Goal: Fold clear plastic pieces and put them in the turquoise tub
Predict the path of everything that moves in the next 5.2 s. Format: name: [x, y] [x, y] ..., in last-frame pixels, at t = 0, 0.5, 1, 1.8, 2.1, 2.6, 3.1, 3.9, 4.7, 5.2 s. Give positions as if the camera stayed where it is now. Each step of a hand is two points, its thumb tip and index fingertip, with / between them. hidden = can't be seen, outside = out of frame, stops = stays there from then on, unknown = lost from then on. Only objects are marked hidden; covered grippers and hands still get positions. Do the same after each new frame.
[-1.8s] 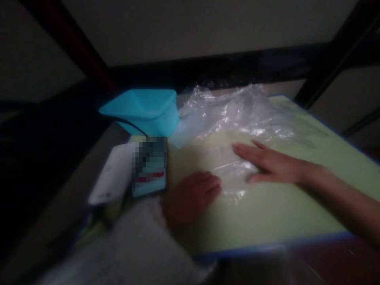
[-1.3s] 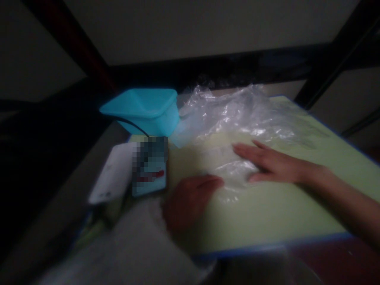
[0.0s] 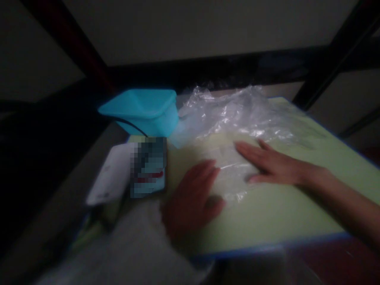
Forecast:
small clear plastic piece: [229, 172] [230, 172] [230, 171] [230, 170] [230, 170] [230, 170] [228, 170] [228, 170] [223, 170] [219, 173]
left hand: [221, 200]/[221, 173] [217, 192]/[217, 170] [219, 184]/[215, 158] [223, 189]/[212, 157] [222, 189]/[211, 157] [222, 187]/[210, 155] [221, 192]/[208, 158] [212, 178]/[210, 156] [210, 175]/[206, 155] [213, 177]/[207, 155]
right hand: [249, 183]/[237, 146] [249, 185]/[238, 148] [245, 181]/[235, 144] [243, 183]/[233, 147] [243, 182]/[234, 147] [250, 179]/[238, 144] [252, 183]/[240, 145] [251, 173]/[239, 143] [252, 167]/[240, 142] [256, 171]/[239, 153]

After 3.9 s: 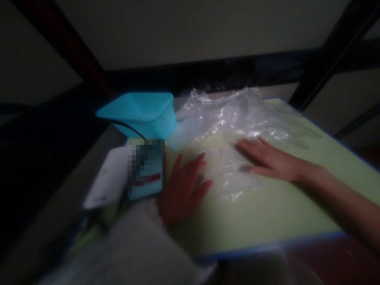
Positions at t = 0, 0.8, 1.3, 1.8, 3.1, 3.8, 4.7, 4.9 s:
small clear plastic piece: [226, 171] [220, 172] [216, 175] [215, 173] [221, 177] stops
left hand: [210, 180]/[208, 157] [208, 176]/[204, 157] [211, 179]/[205, 156] [242, 245]/[239, 188] [255, 268]/[256, 198] [259, 251]/[258, 195] [263, 261]/[266, 200] [263, 261]/[267, 202]
right hand: [249, 174]/[236, 144] [249, 168]/[237, 144] [253, 172]/[236, 154] [249, 169]/[236, 158] [245, 165]/[232, 158] [244, 168]/[230, 154] [246, 161]/[234, 156] [246, 161]/[234, 155]

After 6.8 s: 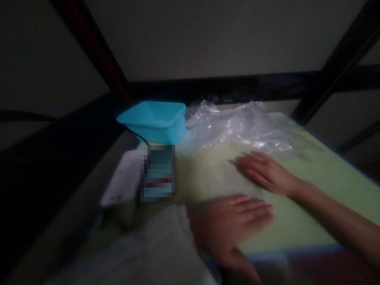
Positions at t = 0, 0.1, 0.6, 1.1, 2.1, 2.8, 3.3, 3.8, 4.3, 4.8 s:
left hand: outside/[275, 218] outside/[274, 218] outside/[272, 221] outside/[272, 222] [266, 283]/[271, 224] [267, 282]/[272, 225] [266, 276]/[271, 223] [262, 270]/[270, 223] [266, 273]/[272, 229] [270, 284]/[268, 229]
right hand: [247, 174]/[235, 168] [247, 173]/[236, 167] [248, 172]/[236, 166] [249, 171]/[235, 162] [220, 187]/[202, 170] [219, 176]/[203, 167] [213, 184]/[199, 174] [231, 169]/[216, 162] [230, 168]/[215, 162] [230, 172]/[215, 165]

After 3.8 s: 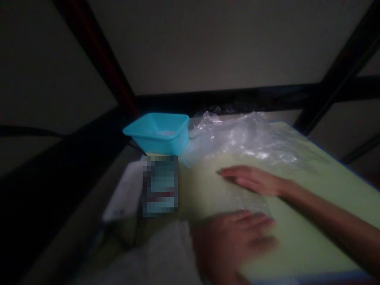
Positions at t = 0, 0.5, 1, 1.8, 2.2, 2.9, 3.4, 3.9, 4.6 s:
small clear plastic piece: [239, 200] [241, 199] [240, 199] [241, 194] [249, 192] [250, 193] [248, 193] [248, 192] [242, 193]
left hand: outside/[280, 243] outside/[282, 250] outside/[278, 249] [240, 213]/[244, 201] [213, 190]/[220, 178] [214, 190]/[220, 179] [239, 218]/[242, 220] [234, 223]/[237, 229] [239, 220]/[234, 228]
right hand: [236, 182]/[221, 174] [235, 181]/[219, 173] [234, 185]/[219, 176] [249, 179]/[234, 166] [252, 176]/[240, 165] [255, 175]/[243, 165] [256, 173]/[247, 166] unknown

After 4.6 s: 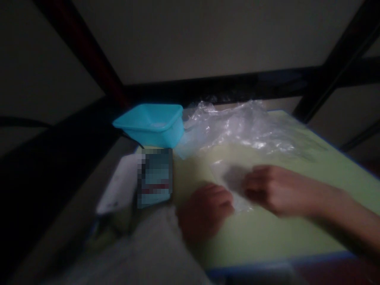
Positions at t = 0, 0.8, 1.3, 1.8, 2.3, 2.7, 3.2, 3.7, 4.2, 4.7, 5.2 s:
small clear plastic piece: [237, 183] [236, 180] [235, 181] [235, 180] [235, 177] [233, 173] [234, 166] [230, 168] [229, 168] [228, 169] [228, 170]
left hand: [233, 209]/[229, 216] [233, 208]/[228, 217] [226, 202]/[227, 210] [227, 205]/[226, 212] [229, 198]/[225, 207] [225, 191]/[230, 195] [219, 174]/[215, 180] [212, 171]/[209, 169] [208, 168]/[199, 157] [208, 172]/[203, 154] [207, 171]/[203, 155]
right hand: [250, 199]/[256, 200] [242, 213]/[245, 217] [244, 217]/[252, 219] [239, 210]/[246, 215] [243, 216]/[242, 207] [250, 201]/[237, 195] [251, 174]/[245, 172] [243, 163]/[240, 151] [244, 161]/[242, 148] [244, 156]/[236, 145] [242, 157]/[233, 144]

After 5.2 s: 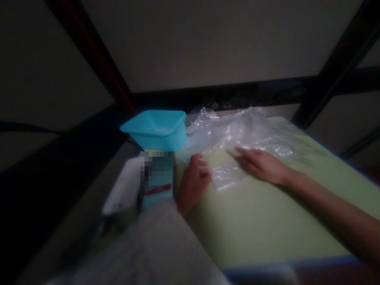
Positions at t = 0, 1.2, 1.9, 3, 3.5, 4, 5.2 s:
left hand: [208, 175]/[204, 159] [208, 172]/[204, 159] [207, 172]/[205, 159] [230, 191]/[220, 170] [225, 191]/[222, 171] [225, 191]/[222, 172] [219, 187]/[220, 165]
right hand: [243, 161]/[234, 148] [232, 201]/[218, 174] [233, 202]/[218, 175] [227, 194]/[221, 163] [222, 196]/[219, 165] [229, 187]/[226, 160] [253, 166]/[246, 151]

